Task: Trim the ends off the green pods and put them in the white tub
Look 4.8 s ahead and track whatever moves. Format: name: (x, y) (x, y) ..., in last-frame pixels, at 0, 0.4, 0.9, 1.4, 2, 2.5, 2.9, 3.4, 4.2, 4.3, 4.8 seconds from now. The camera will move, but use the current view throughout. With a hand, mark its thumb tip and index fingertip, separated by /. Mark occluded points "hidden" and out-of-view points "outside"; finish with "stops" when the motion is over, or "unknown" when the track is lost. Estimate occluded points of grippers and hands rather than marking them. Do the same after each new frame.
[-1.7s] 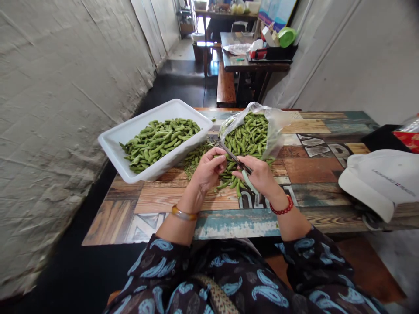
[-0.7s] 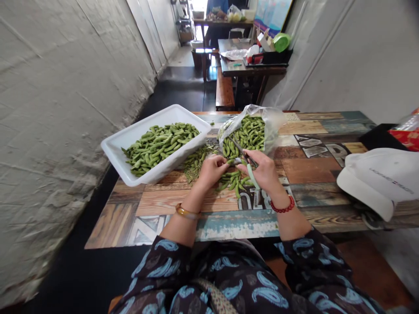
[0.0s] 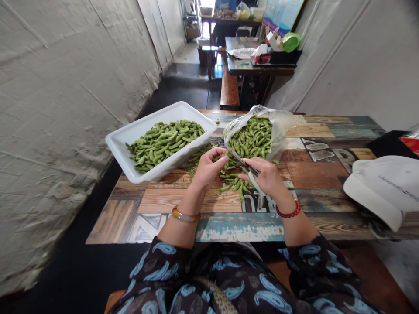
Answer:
scissors with pale green handles: (245, 167) (244, 168) (242, 168) (245, 166) (243, 165) (244, 166) (253, 163) (249, 162) (245, 165) (245, 165) (252, 160)
green pod: hidden hidden hidden hidden hidden hidden hidden (228, 166) (223, 156) (224, 156) (235, 165)
left hand: (231, 158)/(228, 155) (229, 157)/(227, 160) (233, 162)/(231, 166) (233, 158)/(228, 161) (229, 154)/(223, 157) (230, 154)/(224, 158) (217, 151)/(215, 153) (230, 166)/(229, 168) (231, 155)/(227, 159) (231, 155)/(227, 159) (241, 167)/(238, 172)
right hand: (239, 176)/(239, 162) (239, 177)/(238, 164) (237, 179)/(237, 166) (239, 173)/(240, 163) (236, 176)/(239, 161) (237, 175)/(238, 163) (241, 168)/(243, 158) (240, 169)/(242, 158) (237, 175)/(239, 161) (237, 174)/(239, 161) (243, 168)/(242, 158)

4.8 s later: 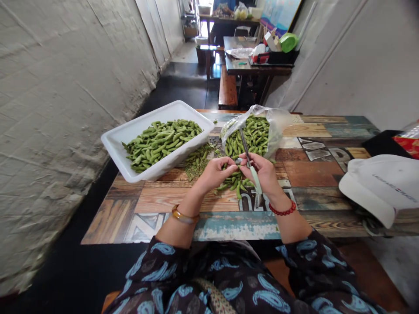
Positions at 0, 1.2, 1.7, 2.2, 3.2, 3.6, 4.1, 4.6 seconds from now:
scissors with pale green handles: (249, 160) (238, 164) (239, 165) (238, 167) (240, 165) (240, 166) (246, 159) (247, 158)
green pod: (232, 164) (224, 158) (222, 157) (221, 155) (223, 159) (223, 158) (220, 157) hidden
left hand: (238, 166)/(235, 172) (229, 155)/(224, 156) (230, 156)/(226, 157) (227, 155)/(222, 155) (232, 160)/(232, 163) (230, 158)/(229, 161) (224, 158)/(224, 163) (225, 166)/(223, 168)
right hand: (240, 167)/(239, 157) (230, 174)/(234, 159) (230, 174)/(233, 160) (231, 174)/(232, 163) (231, 175)/(233, 161) (233, 174)/(234, 162) (237, 168)/(241, 155) (238, 166)/(241, 155)

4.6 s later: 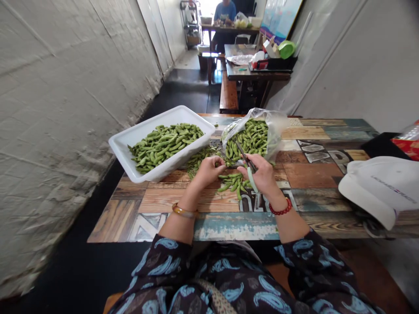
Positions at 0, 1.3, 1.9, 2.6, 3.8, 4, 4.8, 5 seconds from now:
scissors with pale green handles: (246, 160) (239, 166) (238, 166) (241, 163) (243, 162) (242, 164) stops
green pod: (226, 166) (219, 161) (219, 160) (218, 160) (226, 155) (236, 162) (224, 159) (223, 160)
left hand: (225, 167)/(224, 169) (225, 162)/(222, 167) (226, 162)/(222, 167) (223, 155)/(218, 156) (233, 145)/(229, 156) (240, 155)/(237, 164) (232, 156)/(228, 158) (232, 158)/(230, 159)
right hand: (238, 167)/(241, 156) (236, 173)/(234, 161) (237, 174)/(235, 164) (233, 172)/(236, 159) (234, 169)/(236, 158) (236, 168)/(236, 159) (233, 174)/(236, 160) (233, 175)/(234, 160)

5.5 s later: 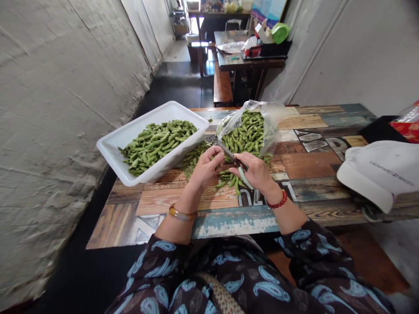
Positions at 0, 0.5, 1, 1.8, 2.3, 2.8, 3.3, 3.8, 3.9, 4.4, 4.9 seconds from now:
scissors with pale green handles: (236, 162) (243, 156) (242, 155) (240, 157) (237, 157) (239, 159) (232, 161) (232, 162) (232, 163) (234, 164) (239, 160)
green pod: (220, 157) (157, 129) hidden hidden hidden hidden hidden hidden hidden hidden hidden
green pod: hidden hidden hidden hidden hidden (206, 149) (212, 156) (214, 158) (214, 158) (214, 154) (213, 153)
left hand: (226, 153)/(223, 156) (168, 123)/(168, 127) (217, 159)/(214, 159) (203, 154)/(201, 156) (204, 158)/(203, 159) (216, 153)/(215, 150) (223, 157)/(219, 159) (225, 158)/(221, 158) (225, 158)/(221, 159) (222, 156)/(221, 158) (220, 155)/(216, 155)
right hand: (230, 169)/(231, 157) (234, 163)/(236, 151) (235, 162)/(236, 151) (232, 164)/(234, 153) (231, 164)/(233, 153) (230, 166)/(232, 153) (224, 173)/(226, 157) (224, 176)/(225, 159) (224, 176)/(225, 160) (226, 173)/(226, 160) (229, 170)/(229, 156)

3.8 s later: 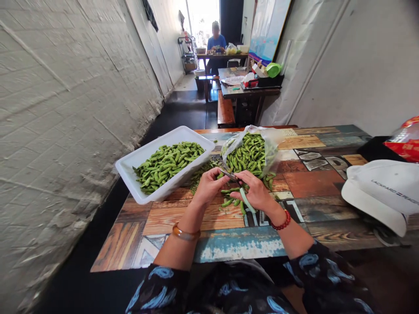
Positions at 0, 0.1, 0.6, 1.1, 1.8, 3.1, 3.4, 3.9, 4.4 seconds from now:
green pod: (221, 176) (221, 176) (221, 173) (221, 172) (210, 165) (223, 177) (224, 177) (219, 171) (222, 173)
left hand: (232, 176)/(228, 177) (232, 176)/(228, 177) (229, 175)/(227, 176) (227, 174)/(223, 173) (213, 166)/(216, 167) (231, 180)/(233, 178) (234, 181)/(234, 180) (222, 170)/(222, 170) (226, 173)/(226, 173)

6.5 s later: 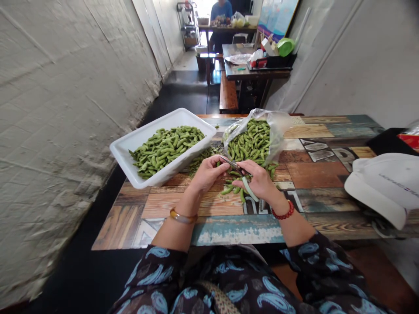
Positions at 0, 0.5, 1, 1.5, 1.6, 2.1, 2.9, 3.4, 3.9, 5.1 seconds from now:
scissors with pale green handles: (240, 170) (240, 171) (241, 169) (240, 170) (240, 170) (240, 169) (239, 170) (246, 163) (253, 160) (241, 169)
green pod: hidden hidden hidden hidden hidden hidden hidden hidden (237, 166) (224, 163)
left hand: (232, 165)/(229, 165) (231, 164)/(227, 165) (228, 161)/(225, 159) (230, 163)/(227, 163) (230, 162)/(226, 163) (230, 163)/(227, 162) (231, 163)/(226, 164) (225, 159)/(222, 160) (239, 169)/(235, 170) (234, 166)/(234, 165)
right hand: (232, 182)/(233, 165) (233, 179)/(234, 166) (233, 180)/(235, 164) (233, 182)/(233, 167) (233, 181)/(234, 167) (233, 181)/(234, 166) (233, 182)/(233, 168) (238, 171)/(240, 159) (243, 166)/(245, 154) (234, 183)/(234, 165)

